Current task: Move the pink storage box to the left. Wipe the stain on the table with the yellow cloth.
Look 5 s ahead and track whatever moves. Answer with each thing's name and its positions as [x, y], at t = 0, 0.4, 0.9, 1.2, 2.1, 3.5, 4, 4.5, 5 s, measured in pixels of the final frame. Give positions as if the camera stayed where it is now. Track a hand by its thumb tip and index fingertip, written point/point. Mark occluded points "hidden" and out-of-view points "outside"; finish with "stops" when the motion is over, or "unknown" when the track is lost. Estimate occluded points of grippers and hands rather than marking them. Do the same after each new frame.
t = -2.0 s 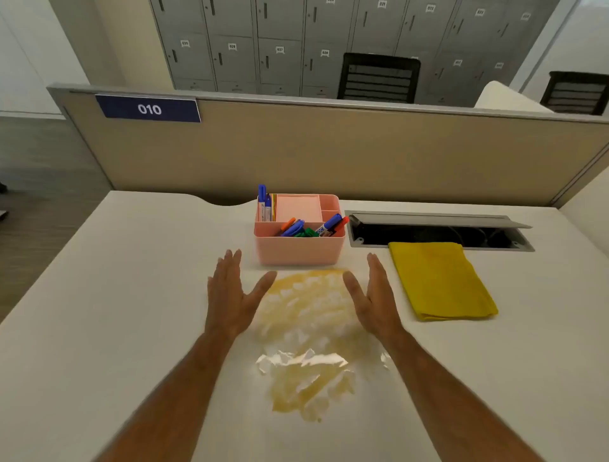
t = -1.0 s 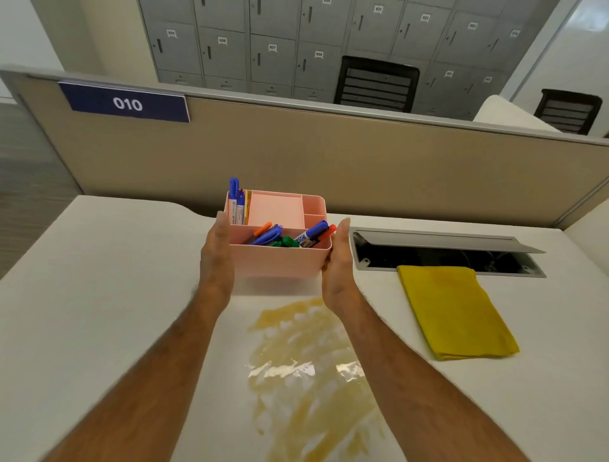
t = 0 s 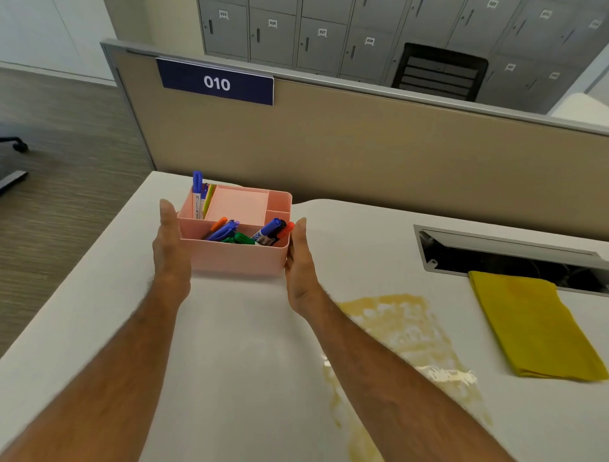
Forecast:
yellow cloth: [535, 325] [535, 325] [535, 325] [539, 325] [437, 262] [340, 316] [376, 317] [452, 337] [379, 332]
left hand: [163, 202]/[194, 210] [187, 201]/[171, 201] [321, 322]/[289, 264] [307, 362]/[278, 312] [305, 358]/[281, 311] [302, 357]/[271, 312] [302, 356]/[271, 313] [269, 361]/[241, 319] [267, 358]/[242, 316]
right hand: [291, 221]/[268, 221] [338, 229]/[325, 230] [453, 305]/[470, 292] [503, 347]/[502, 336] [522, 271]/[519, 249] [310, 304]/[313, 276] [347, 307]/[345, 279] [424, 319]/[426, 295] [347, 310]/[355, 285]

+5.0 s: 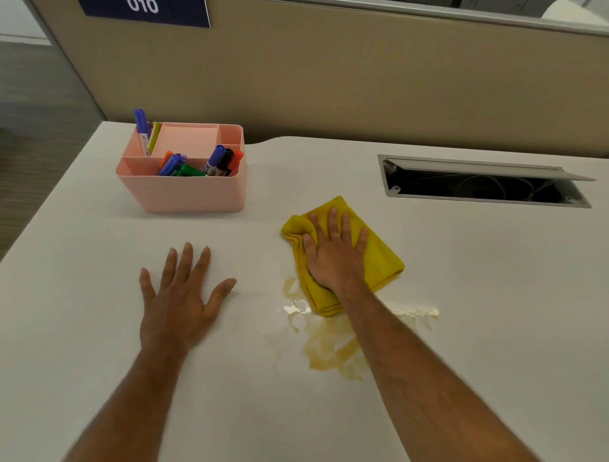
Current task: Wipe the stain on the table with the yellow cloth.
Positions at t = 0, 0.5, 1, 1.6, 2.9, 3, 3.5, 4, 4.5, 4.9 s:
yellow cloth: [341, 254] [300, 275] [376, 257] [420, 298] [403, 278] [429, 284] [423, 335] [334, 309] [360, 352] [452, 353]
left hand: [226, 279]/[203, 247] [225, 280]/[205, 249] [225, 281]/[203, 250] [227, 281]/[203, 248] [229, 282]/[204, 250] [229, 282]/[204, 250] [230, 285]/[204, 250] [232, 322]/[207, 281] stops
right hand: [306, 234]/[316, 212] [267, 272]/[264, 243] [344, 246]/[343, 220] [384, 275]/[395, 248] [374, 264]/[376, 237] [395, 265]/[398, 239] [380, 306]/[395, 276] [294, 293]/[303, 262] [326, 344]/[325, 304] [410, 331]/[419, 297]

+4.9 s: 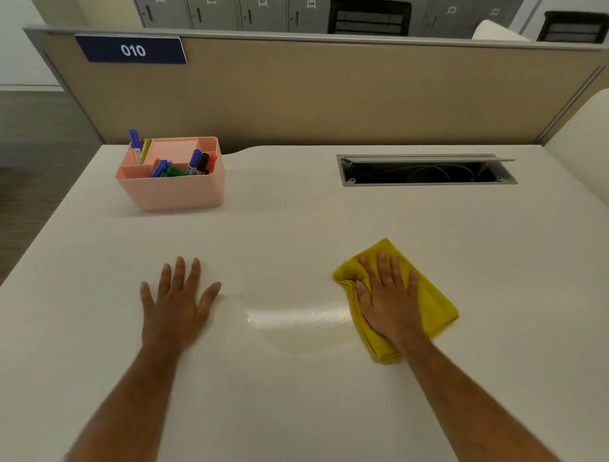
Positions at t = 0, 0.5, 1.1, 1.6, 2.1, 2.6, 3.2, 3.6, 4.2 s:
yellow cloth: [394, 299] [311, 347] [288, 332] [315, 334] [319, 330] [281, 331] [364, 320] [288, 299] [275, 270]
left hand: [212, 286]/[192, 260] [213, 286]/[192, 260] [212, 286]/[192, 260] [218, 287]/[193, 262] [359, 331]/[327, 284] [330, 321]/[276, 291] [398, 351]/[391, 289] [315, 323]/[311, 267] [321, 260]/[277, 235]
right hand: [359, 285]/[367, 259] [273, 331]/[271, 302] [320, 268]/[282, 288] [345, 306]/[361, 281] [411, 281]/[424, 261] [413, 281]/[424, 259] [418, 279]/[423, 259] stops

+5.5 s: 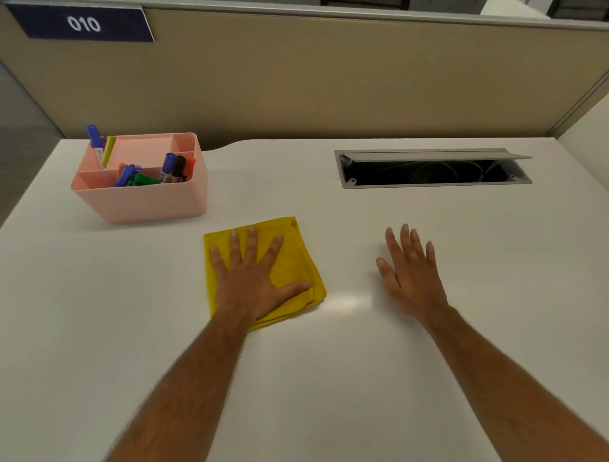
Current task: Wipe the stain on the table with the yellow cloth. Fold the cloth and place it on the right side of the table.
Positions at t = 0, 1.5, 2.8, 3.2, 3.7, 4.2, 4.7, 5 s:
yellow cloth: [263, 271] [330, 224] [347, 259] [337, 304] [296, 312] [285, 301] [289, 277] [323, 237]
left hand: [306, 281]/[275, 232] [366, 240]/[350, 197] [387, 281]/[370, 228] [343, 350]/[381, 294] [265, 343]/[313, 272] [259, 283]/[227, 277] [256, 256]/[246, 258] [252, 210]/[263, 220]
right hand: [385, 259]/[393, 230] [383, 250]/[389, 226] [393, 243]/[398, 220] [372, 252]/[381, 227] [322, 268]/[343, 262] [315, 294]/[338, 287] [345, 268]/[340, 271] [375, 234]/[367, 227]

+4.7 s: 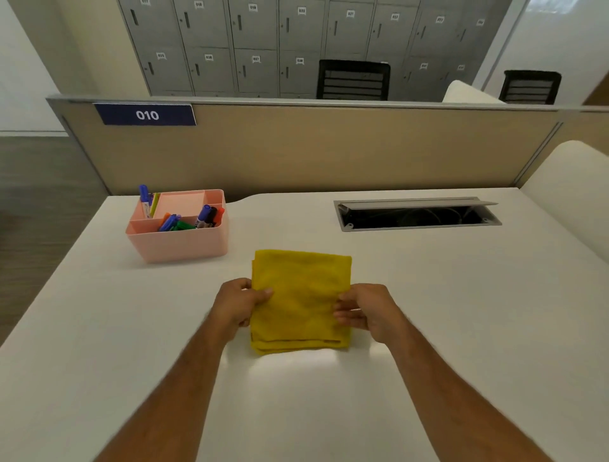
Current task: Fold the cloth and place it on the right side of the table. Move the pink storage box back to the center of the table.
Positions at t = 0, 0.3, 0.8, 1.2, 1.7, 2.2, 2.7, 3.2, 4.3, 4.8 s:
pink storage box with markers: [179, 227] [179, 227] [179, 227] [179, 227] [179, 227] [179, 227] [179, 227] [179, 227] [244, 209] [300, 215]
yellow cloth: [301, 300] [327, 265] [393, 260] [422, 242] [416, 260] stops
left hand: [273, 284]/[263, 287] [271, 247]/[279, 254] [361, 259]/[357, 249] [396, 245]/[384, 224] [400, 260]/[383, 239] [388, 255]/[373, 235] [280, 201]/[264, 187] [139, 199]/[116, 205] [187, 193]/[200, 200] [262, 198]/[262, 207]
right hand: [346, 293]/[342, 296] [368, 263]/[362, 259] [426, 257]/[421, 228] [453, 243]/[448, 212] [443, 256]/[433, 231] [424, 252]/[424, 222] [303, 224]/[307, 198] [211, 205]/[232, 207] [267, 190]/[264, 196] [332, 194]/[324, 200]

